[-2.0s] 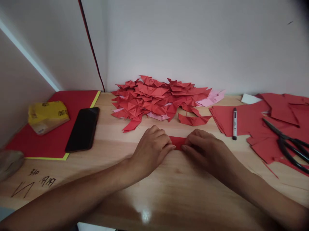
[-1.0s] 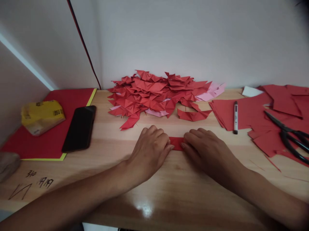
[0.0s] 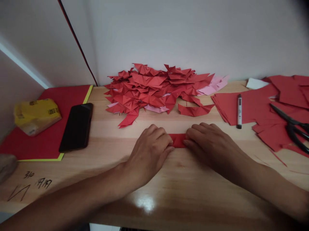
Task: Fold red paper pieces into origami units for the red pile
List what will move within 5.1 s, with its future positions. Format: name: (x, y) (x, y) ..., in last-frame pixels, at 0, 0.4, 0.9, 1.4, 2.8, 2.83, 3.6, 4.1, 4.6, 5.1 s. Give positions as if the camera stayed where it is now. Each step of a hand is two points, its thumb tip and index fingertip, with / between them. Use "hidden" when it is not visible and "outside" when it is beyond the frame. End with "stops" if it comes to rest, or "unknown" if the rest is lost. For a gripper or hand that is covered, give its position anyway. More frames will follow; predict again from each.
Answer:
folded red paper piece: (178, 141) (177, 142) (176, 142) (176, 140) (175, 143) (175, 143) (196, 182) (201, 192) (202, 191) (200, 191)
left hand: (174, 146)/(170, 149) (170, 147)/(168, 153) (171, 146)/(166, 151) (171, 153)/(176, 147) (161, 161)/(170, 149) (160, 161)/(169, 149) (197, 226)/(197, 195) outside/(204, 204) (192, 229)/(200, 206) (191, 229)/(199, 204)
right hand: (185, 138)/(192, 144) (185, 140)/(189, 147) (187, 139)/(189, 146) (188, 140)/(188, 147) (180, 172)/(176, 148) (180, 172)/(175, 148) (205, 226)/(193, 192) outside/(205, 209) outside/(219, 198) (210, 229)/(201, 193)

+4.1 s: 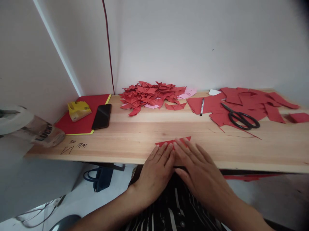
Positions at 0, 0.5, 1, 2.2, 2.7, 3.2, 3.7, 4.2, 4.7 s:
folded red paper piece: (174, 142) (176, 145) (175, 145) (174, 144) (173, 144) (175, 146) (174, 148) (175, 151) (174, 147)
left hand: (175, 167)/(177, 151) (170, 166)/(175, 154) (170, 166)/(175, 153) (167, 168)/(173, 154) (169, 167)/(174, 152) (171, 168)/(173, 152) (173, 166)/(171, 150) (173, 163)/(169, 147) (171, 153)/(174, 153)
right hand: (179, 166)/(174, 147) (189, 165)/(184, 146) (180, 163)/(175, 145) (173, 167)/(171, 148) (171, 162)/(170, 144) (183, 157)/(181, 140) (182, 154)/(179, 141) (179, 153)/(178, 149) (181, 154)/(178, 155)

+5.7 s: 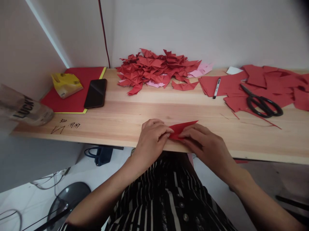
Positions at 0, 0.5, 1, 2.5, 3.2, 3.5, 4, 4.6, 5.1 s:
left hand: (169, 132)/(174, 133) (169, 141)/(173, 135) (177, 141)/(178, 142) (171, 151)/(179, 144) (169, 152)/(178, 144) (168, 152)/(178, 145) (168, 152)/(178, 144) (170, 145)/(171, 138) (168, 141)/(170, 137)
right hand: (183, 138)/(178, 137) (183, 140)/(179, 140) (184, 141)/(182, 143) (182, 138)/(183, 141) (188, 155)/(178, 143) (187, 157)/(178, 143) (188, 158)/(179, 142) (188, 144)/(181, 135) (182, 135)/(177, 135)

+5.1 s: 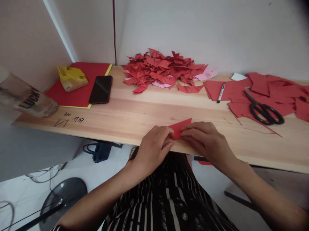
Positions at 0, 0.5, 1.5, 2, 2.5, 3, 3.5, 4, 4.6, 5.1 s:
left hand: (172, 142)/(174, 137) (169, 138)/(174, 137) (168, 137)/(175, 132) (166, 141)/(175, 133) (165, 141)/(175, 133) (166, 140)/(175, 135) (167, 134)/(173, 122) (172, 130)/(173, 132) (172, 125)/(172, 129) (167, 127)/(170, 131)
right hand: (186, 136)/(181, 136) (183, 128)/(184, 132) (180, 125)/(183, 130) (183, 125)/(179, 126) (182, 125)/(182, 129) (182, 126)/(183, 131) (182, 123)/(180, 126) (184, 127)/(181, 130) (182, 123)/(182, 127) (181, 122)/(182, 127)

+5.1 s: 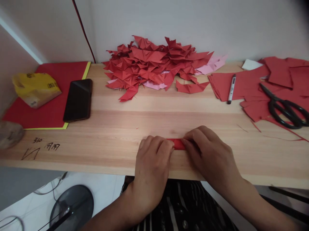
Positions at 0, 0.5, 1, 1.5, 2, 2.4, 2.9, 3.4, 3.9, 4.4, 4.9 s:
folded red paper piece: (177, 144) (177, 143) (178, 143) (179, 143) (184, 145) (185, 149) (185, 150) (181, 149) (187, 149) (185, 175) (179, 117)
left hand: (168, 148)/(172, 153) (175, 154)/(183, 146) (176, 159)/(184, 149) (177, 160)/(183, 149) (177, 163)/(186, 148) (175, 164)/(184, 151) (165, 171)/(174, 155) (166, 171)/(173, 154) (186, 182)/(184, 155) (179, 183)/(184, 180) (181, 112)/(175, 115)
right hand: (185, 138)/(187, 144) (186, 137)/(187, 144) (190, 139)/(184, 142) (186, 165)/(179, 143) (178, 173)/(179, 147) (192, 179)/(192, 152) (201, 179)/(197, 151) (181, 174)/(183, 146) (196, 175)/(197, 149) (195, 176)/(181, 169) (186, 110)/(187, 119)

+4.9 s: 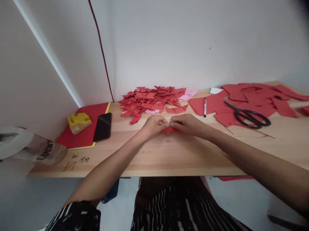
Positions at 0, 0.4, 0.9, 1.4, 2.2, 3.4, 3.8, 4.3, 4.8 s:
folded red paper piece: (169, 129) (167, 124) (167, 126) (168, 124) (172, 121) (168, 125) (168, 124) stops
left hand: (170, 125)/(168, 128) (166, 120)/(165, 123) (165, 123)/(165, 127) (167, 120)/(163, 128) (164, 122)/(169, 120) (166, 123)/(168, 125) (164, 122)/(167, 124) (162, 120)/(163, 122) (166, 124)/(165, 123)
right hand: (172, 123)/(175, 129) (170, 119)/(173, 125) (170, 123)/(169, 128) (171, 121)/(178, 127) (174, 113)/(171, 125) (171, 121)/(172, 125) (171, 121)/(172, 125) (174, 119)/(174, 123) (171, 124)/(174, 129)

